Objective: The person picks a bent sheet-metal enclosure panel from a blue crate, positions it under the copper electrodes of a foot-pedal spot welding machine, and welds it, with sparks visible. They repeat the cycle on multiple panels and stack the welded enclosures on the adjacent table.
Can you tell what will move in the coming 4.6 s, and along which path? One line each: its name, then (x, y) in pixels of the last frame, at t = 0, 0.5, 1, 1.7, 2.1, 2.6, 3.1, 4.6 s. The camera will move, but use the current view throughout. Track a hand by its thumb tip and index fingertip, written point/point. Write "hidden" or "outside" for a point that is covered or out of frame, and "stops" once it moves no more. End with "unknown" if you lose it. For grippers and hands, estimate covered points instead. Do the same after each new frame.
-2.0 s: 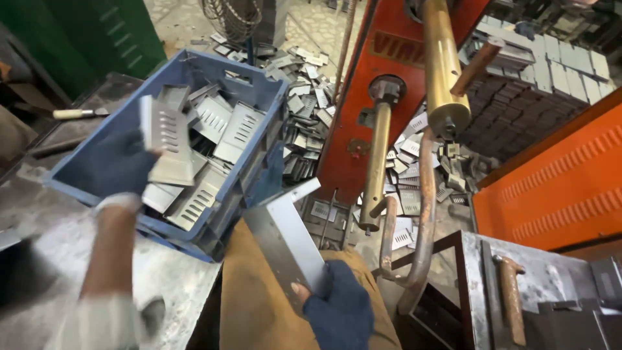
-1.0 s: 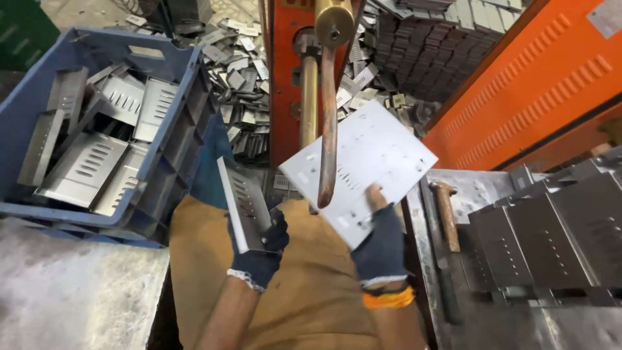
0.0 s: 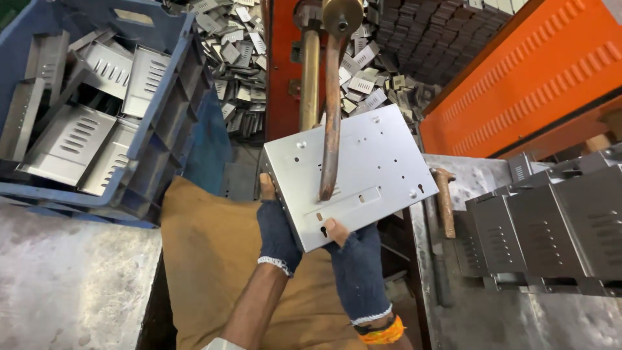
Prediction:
bent sheet-metal enclosure panel: (348, 177) (352, 153) (350, 131) (354, 144) (359, 173) (368, 154) (363, 150) (343, 141)
small louvered metal plate: (280, 199) (286, 174) (287, 154) (296, 186) (331, 231) (345, 225) (348, 222) hidden
left hand: (261, 181)/(297, 177) (308, 204)/(270, 159) (309, 181)/(271, 143) (269, 173)/(287, 155) (290, 196)/(302, 174) (303, 194)/(312, 183) (299, 195)/(309, 186) (305, 214)/(288, 175)
right hand: (334, 222)/(345, 193) (346, 197)/(349, 171) (347, 173)/(350, 148) (358, 188)/(360, 164) (388, 200)/(376, 184) (378, 189)/(388, 162) (376, 183)/(388, 154) (374, 160)/(369, 135)

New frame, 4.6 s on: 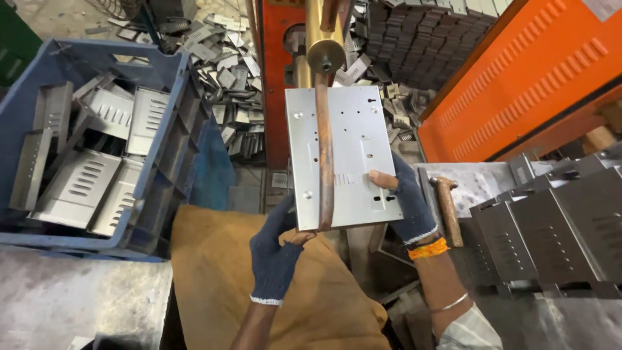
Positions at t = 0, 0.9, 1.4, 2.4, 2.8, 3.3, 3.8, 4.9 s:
bent sheet-metal enclosure panel: (342, 157) (302, 160) (335, 174) (390, 193) (395, 181) (380, 234) (303, 232) (245, 179)
small louvered metal plate: hidden hidden (319, 233) (309, 207) (307, 186) (305, 248) (315, 275) (344, 205)
left hand: (311, 232)/(291, 195) (250, 232)/(245, 221) (299, 219)/(269, 205) (318, 230)/(306, 170) (317, 207)/(309, 161) (248, 243)/(279, 215) (253, 259)/(253, 288) (317, 195)/(297, 203)
right hand: (375, 174)/(368, 149) (339, 182)/(337, 155) (367, 193)/(358, 178) (347, 207)/(361, 211) (341, 188)/(354, 195) (345, 237)/(360, 253) (395, 263)/(382, 257) (331, 230)/(349, 182)

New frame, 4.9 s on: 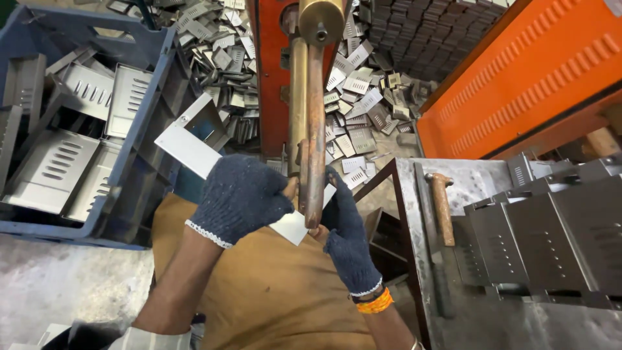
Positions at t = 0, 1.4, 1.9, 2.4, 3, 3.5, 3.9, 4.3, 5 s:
bent sheet-metal enclosure panel: (222, 167) (232, 163) (322, 307) outside outside outside outside outside outside
small louvered metal plate: (327, 197) (327, 199) (415, 283) outside outside outside outside outside outside
stack of welded metal enclosures: (544, 238) (544, 238) (544, 238) (544, 238) (544, 238) outside outside outside outside
left hand: (294, 188)/(273, 196) (296, 199)/(280, 196) (427, 333)/(406, 329) outside (498, 265)/(506, 241) (497, 254)/(480, 229) (510, 247)/(493, 221) (538, 243)/(523, 214) (485, 252)/(479, 241)
right hand: (309, 225)/(331, 174) (342, 201)/(328, 175) (430, 238)/(419, 268) outside (585, 326)/(583, 317) (473, 270)/(527, 288) (481, 261)/(531, 279) (499, 258)/(545, 277) (496, 255)/(545, 279)

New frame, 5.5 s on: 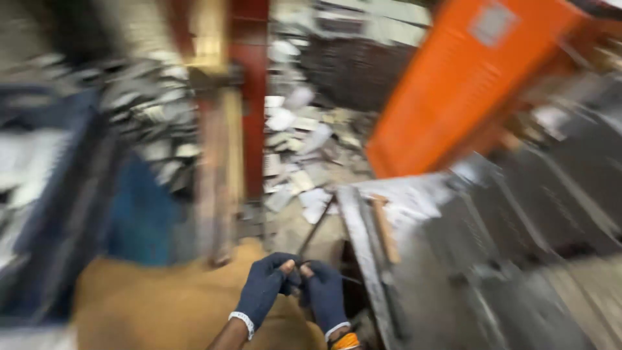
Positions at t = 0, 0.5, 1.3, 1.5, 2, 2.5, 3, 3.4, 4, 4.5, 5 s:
bent sheet-metal enclosure panel: hidden outside outside outside outside (135, 227) (116, 227) (184, 225) (279, 223) (290, 226) (288, 223)
small louvered metal plate: hidden outside outside outside outside (29, 217) (10, 211) (110, 244) (198, 265) (232, 261) (228, 254)
left hand: (289, 265)/(296, 266) outside outside outside outside (48, 240)/(42, 234) (14, 218)/outside (102, 242)/(132, 242) (189, 257)/(224, 253) (211, 246)/(243, 245) (214, 243)/(243, 238)
right hand: (308, 269)/(303, 272) (140, 346)/(136, 328) (144, 343)/(141, 332) (108, 348)/(103, 334) outside (147, 266)/(176, 255) (137, 270)/(165, 260) unknown

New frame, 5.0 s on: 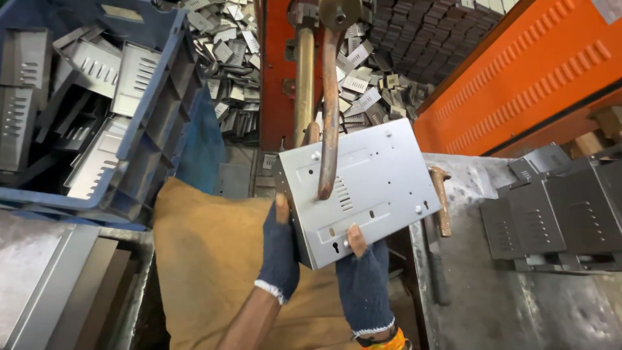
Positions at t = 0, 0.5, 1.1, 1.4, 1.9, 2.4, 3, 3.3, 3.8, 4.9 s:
bent sheet-metal enclosure panel: (360, 190) (357, 164) (355, 140) (355, 137) (362, 141) (355, 160) (365, 157) (367, 150) (370, 134) (329, 137)
small louvered metal plate: (292, 212) (287, 194) (286, 170) (287, 158) (289, 164) (313, 194) (340, 226) (343, 222) (357, 209) hidden
left hand: (280, 200)/(301, 197) (301, 208)/(297, 182) (301, 186)/(292, 156) (313, 189)/(278, 143) (313, 188)/(283, 141) (264, 175)/(275, 159) (299, 194)/(307, 181) (298, 191)/(309, 179) (315, 202)/(315, 173) (274, 207)/(270, 176)
right hand: (357, 230)/(361, 210) (357, 201)/(361, 177) (356, 179)/(356, 158) (356, 177)/(357, 155) (354, 178)/(361, 154) (376, 193)/(372, 163) (387, 179)/(390, 161) (388, 174)/(392, 153) (400, 154)/(390, 140) (366, 154)/(360, 131)

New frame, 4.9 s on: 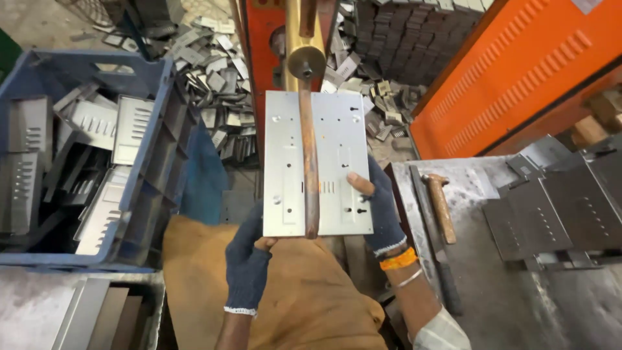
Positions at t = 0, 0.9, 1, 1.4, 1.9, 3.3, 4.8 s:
bent sheet-metal enclosure panel: (318, 163) (339, 184) (331, 208) (377, 199) (384, 197) (224, 194) (248, 253)
small louvered metal plate: hidden (317, 245) (285, 233) (297, 220) (299, 217) (329, 211) (339, 243)
left hand: (272, 238)/(265, 207) (300, 232)/(272, 209) (295, 230)/(264, 212) (308, 227)/(288, 175) (309, 238)/(294, 176) (297, 210)/(276, 216) (316, 244)/(301, 261)
right hand: (354, 179)/(347, 154) (367, 204)/(365, 185) (360, 213)/(376, 188) (332, 204)/(340, 213) (335, 216)/(348, 220) (315, 243)/(328, 191) (361, 224)/(344, 210)

